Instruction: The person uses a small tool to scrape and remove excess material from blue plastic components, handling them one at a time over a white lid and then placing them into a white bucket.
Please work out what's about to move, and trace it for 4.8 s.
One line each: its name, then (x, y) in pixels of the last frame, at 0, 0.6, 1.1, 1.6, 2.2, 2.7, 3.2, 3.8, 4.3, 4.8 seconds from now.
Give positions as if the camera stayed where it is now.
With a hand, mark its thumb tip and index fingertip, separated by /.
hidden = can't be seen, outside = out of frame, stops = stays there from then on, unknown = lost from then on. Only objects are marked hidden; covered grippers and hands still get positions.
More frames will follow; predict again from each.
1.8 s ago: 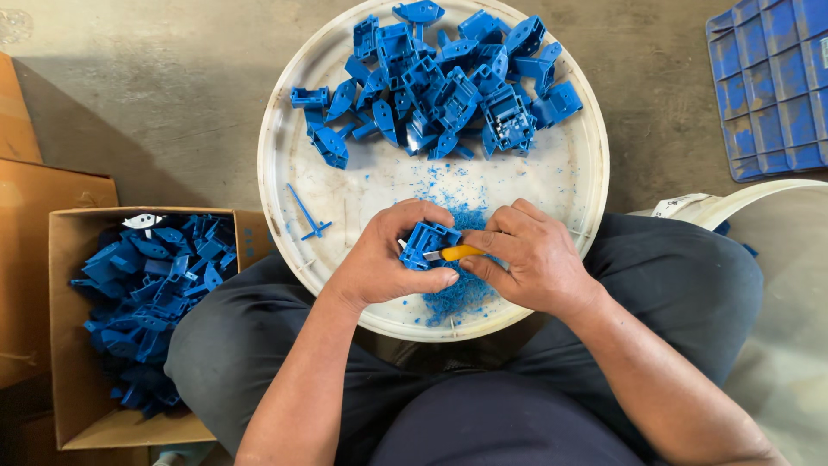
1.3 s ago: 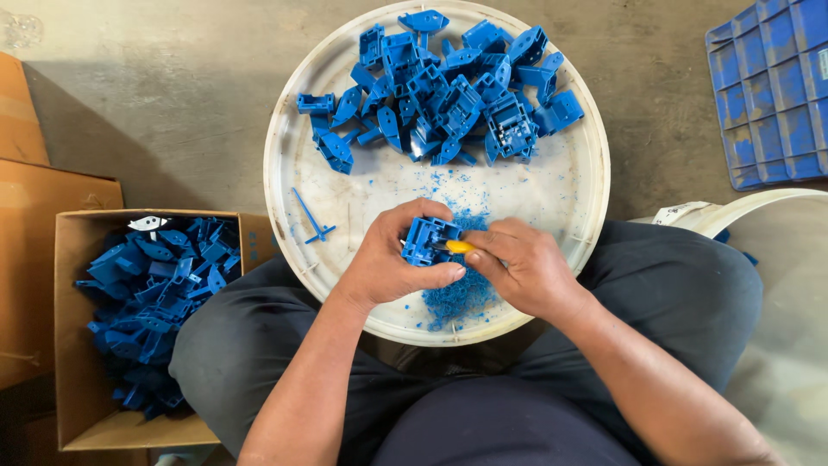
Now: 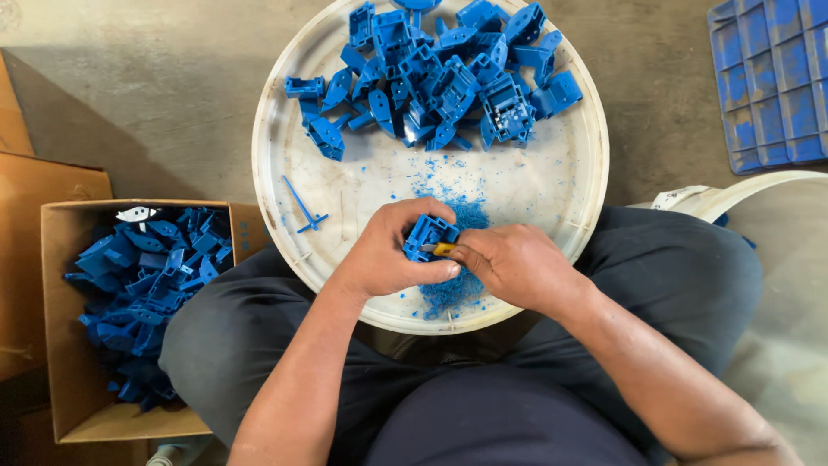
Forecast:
yellow utility knife: (449, 250) (513, 215) (508, 255) (471, 242) (484, 218) (494, 214) (469, 241) (459, 251) (452, 256) (456, 263)
blue plastic housing: (430, 239) (432, 245) (444, 284) (439, 283) (434, 250) (442, 225) (414, 248) (400, 260) (396, 269) (393, 268)
left hand: (452, 274)/(450, 234) (463, 290)/(451, 229) (470, 319)/(458, 260) (466, 319)/(461, 258) (461, 272)/(434, 222) (406, 233)/(398, 197) (404, 222)/(415, 211) (396, 266)/(396, 223) (404, 276)/(404, 230) (389, 280)/(390, 232)
right hand: (457, 253)/(466, 255) (489, 233)/(502, 244) (479, 280)/(486, 249) (457, 279)/(452, 252) (468, 243)/(461, 226) (472, 240)/(470, 211) (468, 255)/(457, 234) (462, 252)/(460, 252) (450, 260)/(454, 258) (456, 274)/(452, 265)

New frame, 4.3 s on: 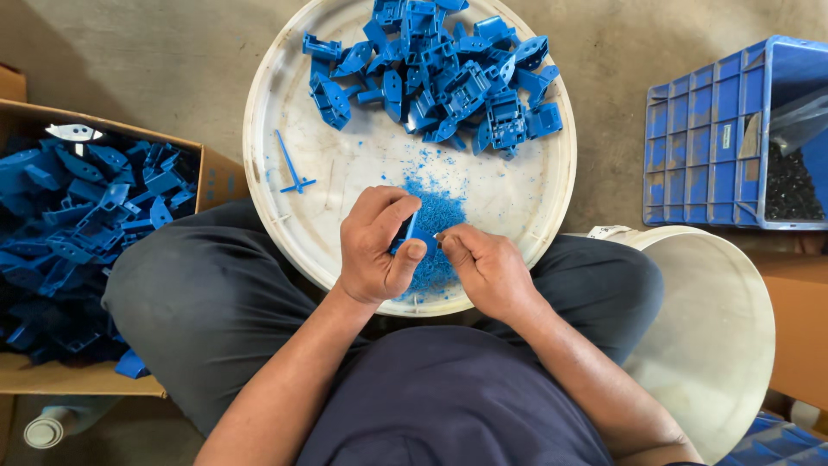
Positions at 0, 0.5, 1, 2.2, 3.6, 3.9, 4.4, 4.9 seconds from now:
yellow utility knife: (444, 238) (445, 245) (471, 246) (459, 259) (474, 253) stops
blue plastic housing: (411, 237) (411, 236) (415, 240) (421, 252) (416, 257) stops
left hand: (428, 243)/(419, 202) (415, 245)/(407, 200) (394, 197)/(419, 206) (416, 207)/(427, 220) (411, 218)/(417, 213) (414, 218)/(419, 212) (417, 226)/(423, 222) (407, 219)/(418, 214)
right hand: (445, 241)/(443, 242) (446, 255)/(439, 248) (438, 259)/(454, 233) (428, 259)/(455, 264) (459, 238)/(456, 240) (466, 237)/(461, 237) (460, 255)/(457, 219) (460, 251)/(467, 225)

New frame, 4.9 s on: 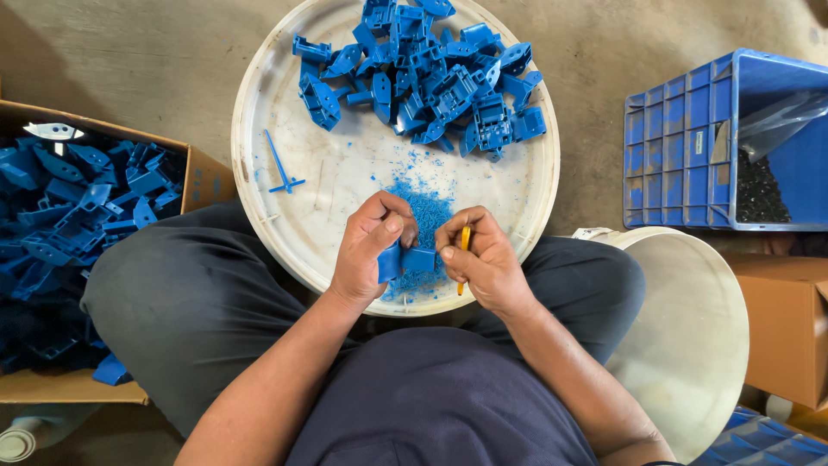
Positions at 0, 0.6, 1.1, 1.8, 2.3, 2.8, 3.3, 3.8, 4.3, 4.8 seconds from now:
yellow utility knife: (463, 254) (449, 247) (446, 255) (469, 241) (455, 238) (456, 238) (464, 232) (467, 217) (442, 230) (419, 241)
blue plastic housing: (405, 261) (404, 253) (406, 255) outside (72, 184) stops
blue plastic housing: (320, 102) (320, 102) (320, 102) (320, 102) (304, 86) (385, 184) (424, 247) (402, 229) (408, 236) (388, 246)
left hand: (396, 220)/(406, 216) (379, 196)/(401, 219) (384, 193)/(398, 222) (20, 180)/outside (307, 77)/(292, 98) (382, 208)/(353, 172) (419, 271)/(424, 212) (406, 246)/(385, 191) (414, 259)/(410, 207) (383, 204)/(391, 204)
right hand: (447, 253)/(455, 227) (411, 273)/(439, 245) (411, 275)/(444, 260) (461, 257)/(460, 227) (452, 250)/(444, 225) (459, 243)/(442, 225) (439, 235)/(443, 226) (445, 220)/(449, 214) (421, 235)/(421, 218) (420, 248)/(408, 230)

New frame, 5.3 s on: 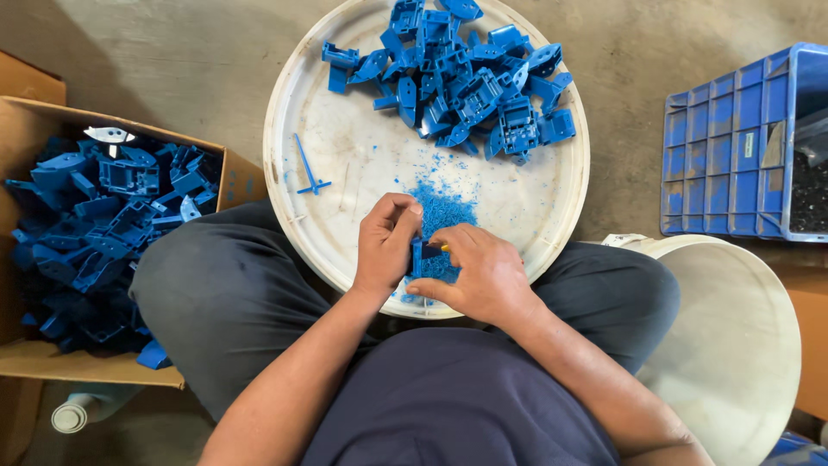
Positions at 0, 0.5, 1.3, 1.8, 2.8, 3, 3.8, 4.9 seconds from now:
yellow utility knife: (446, 247) (446, 254) (440, 254) (440, 253) (441, 255) (440, 255) (441, 257) (442, 267)
right hand: (412, 291)/(435, 243) (409, 291)/(436, 253) (409, 285)/(440, 260) (407, 287)/(438, 253) (405, 283)/(438, 257) (406, 284)/(440, 257) (407, 284)/(445, 262) (406, 283)/(444, 273)

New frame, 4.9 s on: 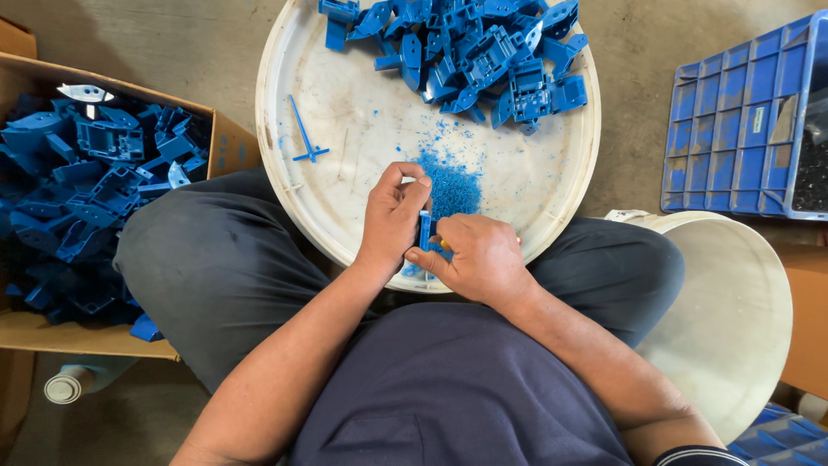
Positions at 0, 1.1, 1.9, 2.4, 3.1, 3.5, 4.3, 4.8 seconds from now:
yellow utility knife: (446, 243) (472, 211) (462, 213) (462, 215) (461, 218) (456, 222) (461, 213) (456, 217)
blue plastic housing: (424, 230) (428, 221) (434, 218) (434, 225) (436, 224) (436, 223) (424, 201) (429, 207)
left hand: (428, 182)/(427, 179) (417, 179)/(435, 201) (425, 182)/(441, 210) (428, 184)/(432, 213) (432, 184)/(431, 217) (434, 183)/(429, 217) (416, 186)/(418, 193) (428, 209)/(422, 209)
right hand: (408, 260)/(448, 250) (446, 213)/(456, 212) (421, 253)/(459, 210) (418, 262)/(459, 214) (419, 262)/(460, 222) (418, 255)/(462, 231) (427, 228)/(450, 217) (425, 226)/(456, 224)

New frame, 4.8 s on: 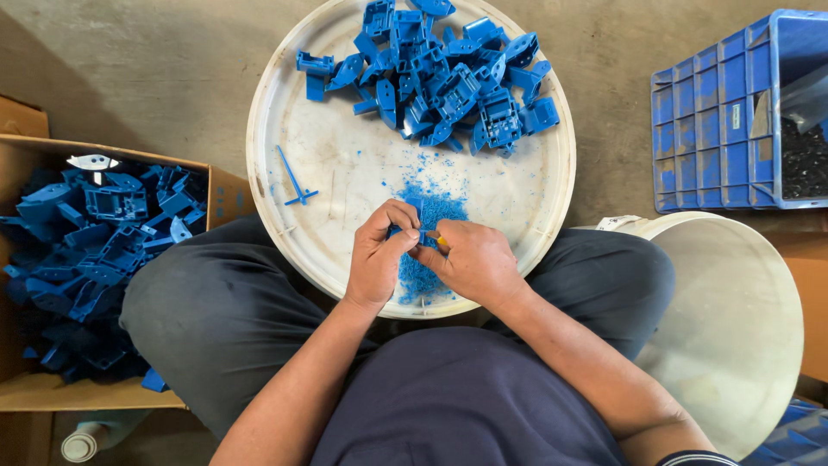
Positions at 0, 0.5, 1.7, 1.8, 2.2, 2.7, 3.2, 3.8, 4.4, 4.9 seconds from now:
yellow utility knife: (442, 242) (444, 246) (453, 252) (453, 252) (455, 251) (416, 252) (442, 226) (440, 244) (437, 244) (435, 251)
blue plastic housing: (414, 236) (410, 235) (406, 245) (405, 244) (406, 244) (407, 241) (402, 221) (414, 241) stops
left hand: (413, 237)/(408, 238) (419, 227)/(411, 229) (390, 200)/(395, 217) (390, 199)/(395, 216) (391, 199)/(396, 218) (389, 197)/(397, 220) (425, 217)/(412, 215) (414, 208)/(411, 233) stops
right hand: (414, 253)/(443, 248) (417, 248)/(445, 253) (413, 264)/(416, 254) (413, 264)/(416, 254) (413, 264)/(415, 251) (414, 252)/(419, 241) (444, 237)/(439, 222) (407, 285)/(434, 245) (405, 285)/(433, 244) (409, 285)/(436, 251)

